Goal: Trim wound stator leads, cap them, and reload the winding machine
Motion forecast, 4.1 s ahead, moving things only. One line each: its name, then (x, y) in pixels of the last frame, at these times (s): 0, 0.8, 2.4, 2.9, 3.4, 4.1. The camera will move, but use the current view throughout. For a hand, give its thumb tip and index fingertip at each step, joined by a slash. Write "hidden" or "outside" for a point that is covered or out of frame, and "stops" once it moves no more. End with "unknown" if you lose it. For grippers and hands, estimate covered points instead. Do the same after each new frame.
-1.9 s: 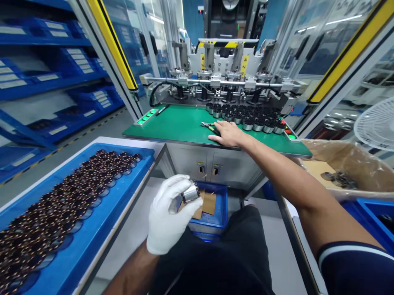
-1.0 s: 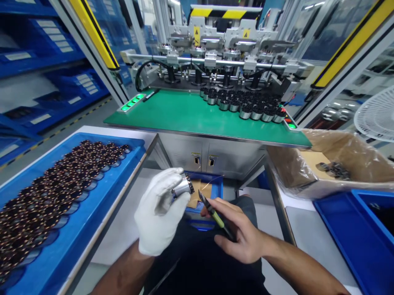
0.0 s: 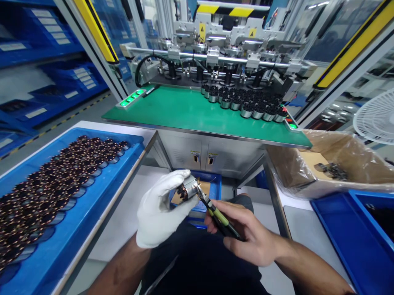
green and black cutting pliers: (219, 216) (214, 207) (186, 107) stops
left hand: (191, 199)/(181, 180) (193, 198)/(187, 179) (116, 148)/(107, 145) unknown
right hand: (229, 243)/(209, 202) (221, 228)/(206, 196) unknown

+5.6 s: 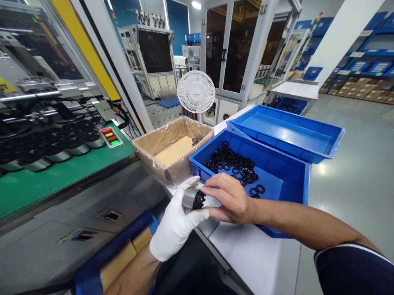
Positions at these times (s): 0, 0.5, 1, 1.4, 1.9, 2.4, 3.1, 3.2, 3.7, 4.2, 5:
silver stator core: (190, 198) (186, 201) (191, 192) (198, 195) (173, 202) (189, 201) (188, 203) (188, 203) (191, 200) (174, 196) hidden
black plastic end cap: (199, 200) (194, 202) (197, 192) (203, 197) (166, 205) (182, 201) hidden hidden hidden hidden hidden
black plastic end cap: hidden hidden hidden hidden (216, 171) (196, 199) (196, 203) (196, 203) (198, 202) (174, 194) hidden
left hand: (207, 208)/(195, 179) (199, 202)/(193, 185) (197, 196)/(195, 181) (199, 198)/(197, 189) (186, 211)/(182, 193) (205, 206)/(195, 188) (208, 210)/(197, 186) (208, 209)/(197, 186) (195, 199)/(195, 183) (174, 201)/(170, 190) (171, 125)/(165, 111)
right hand: (204, 214)/(202, 194) (195, 220)/(199, 196) (202, 181)/(204, 171) (229, 178)/(231, 174) (210, 172)/(215, 170) (203, 212)/(200, 197) (205, 211)/(196, 200) (205, 212)/(196, 200) (201, 212)/(195, 197) (206, 189)/(201, 177) (225, 188)/(222, 190)

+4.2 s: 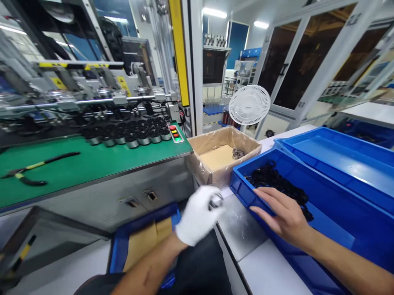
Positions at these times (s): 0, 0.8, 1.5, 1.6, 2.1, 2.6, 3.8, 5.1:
silver stator core: hidden hidden hidden hidden (228, 171) (237, 206) (231, 197) (232, 211)
black plastic end cap: hidden hidden hidden hidden (258, 183) (248, 213) (235, 202) (226, 209)
left hand: (215, 206)/(214, 194) (226, 134)/(223, 120) (231, 155)/(229, 153) (230, 152)/(228, 150) (234, 180)/(229, 163) (248, 219)/(243, 191) (238, 206)/(238, 190) (254, 227)/(239, 197)
right hand: (254, 208)/(252, 193) (263, 212)/(258, 212) (268, 212)/(263, 208) (264, 209)/(265, 206) (260, 191)/(254, 179) (245, 229)/(248, 208) (246, 194)/(246, 181) (250, 228)/(248, 212)

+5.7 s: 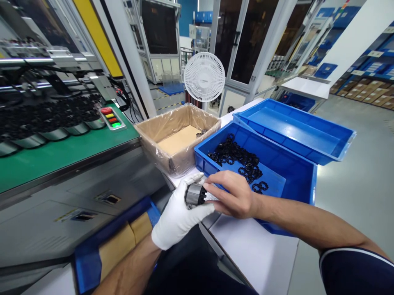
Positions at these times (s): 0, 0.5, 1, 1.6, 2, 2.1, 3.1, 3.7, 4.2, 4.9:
silver stator core: (193, 194) (204, 184) outside hidden hidden hidden hidden hidden hidden hidden
silver stator core: hidden hidden hidden hidden hidden hidden (193, 170) (196, 186) (195, 194) (202, 186)
black plastic end cap: (203, 195) (205, 183) outside hidden hidden hidden hidden hidden hidden hidden
black plastic end cap: hidden hidden hidden hidden hidden hidden (220, 160) (207, 189) (205, 196) (197, 192)
left hand: (214, 203)/(201, 176) (209, 191)/(207, 181) (15, 173)/outside (148, 112)/(137, 87) unknown
right hand: (211, 208)/(205, 190) (211, 180)/(211, 163) (214, 169)/(214, 160) (230, 181)/(226, 186) (236, 181)/(233, 183) (235, 180)/(232, 183) (224, 157)/(221, 155) (218, 198)/(208, 182) (211, 208)/(205, 189) (233, 144)/(236, 134)

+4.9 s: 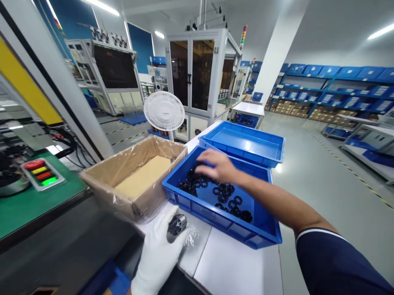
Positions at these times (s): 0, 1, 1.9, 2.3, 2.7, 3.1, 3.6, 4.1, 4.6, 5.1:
silver stator core: (177, 225) (192, 238) (192, 240) (190, 234) (141, 239) (139, 244) (162, 245) (162, 249) (164, 247) (161, 255)
black plastic end cap: (172, 235) hidden hidden hidden (135, 248) (128, 252) (153, 249) hidden hidden hidden
black plastic end cap: hidden hidden hidden hidden (208, 182) (169, 240) (171, 244) (173, 246) (174, 245) (172, 253)
left hand: (183, 228)/(176, 210) (191, 242)/(196, 227) (191, 242)/(195, 225) (192, 241)/(194, 230) (154, 239)/(141, 223) (148, 254)/(142, 224) (186, 249)/(168, 222) (189, 255)/(172, 227) (184, 249)/(173, 224) (181, 255)/(168, 229)

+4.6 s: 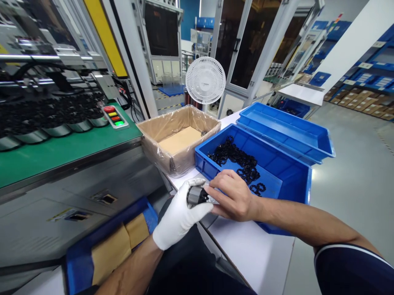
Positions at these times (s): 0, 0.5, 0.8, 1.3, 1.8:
silver stator core: (195, 195) (193, 198) (196, 212) (202, 185) (204, 206)
black plastic end cap: (204, 196) (202, 201) (205, 215) (204, 182) (204, 204)
left hand: (211, 202)/(202, 181) (209, 205)/(200, 183) (213, 220)/(207, 195) (209, 190)/(206, 179) (209, 206)/(205, 198)
right hand: (209, 211)/(203, 193) (209, 213)/(204, 176) (209, 219)/(200, 193) (214, 181)/(213, 170) (213, 187)/(210, 180)

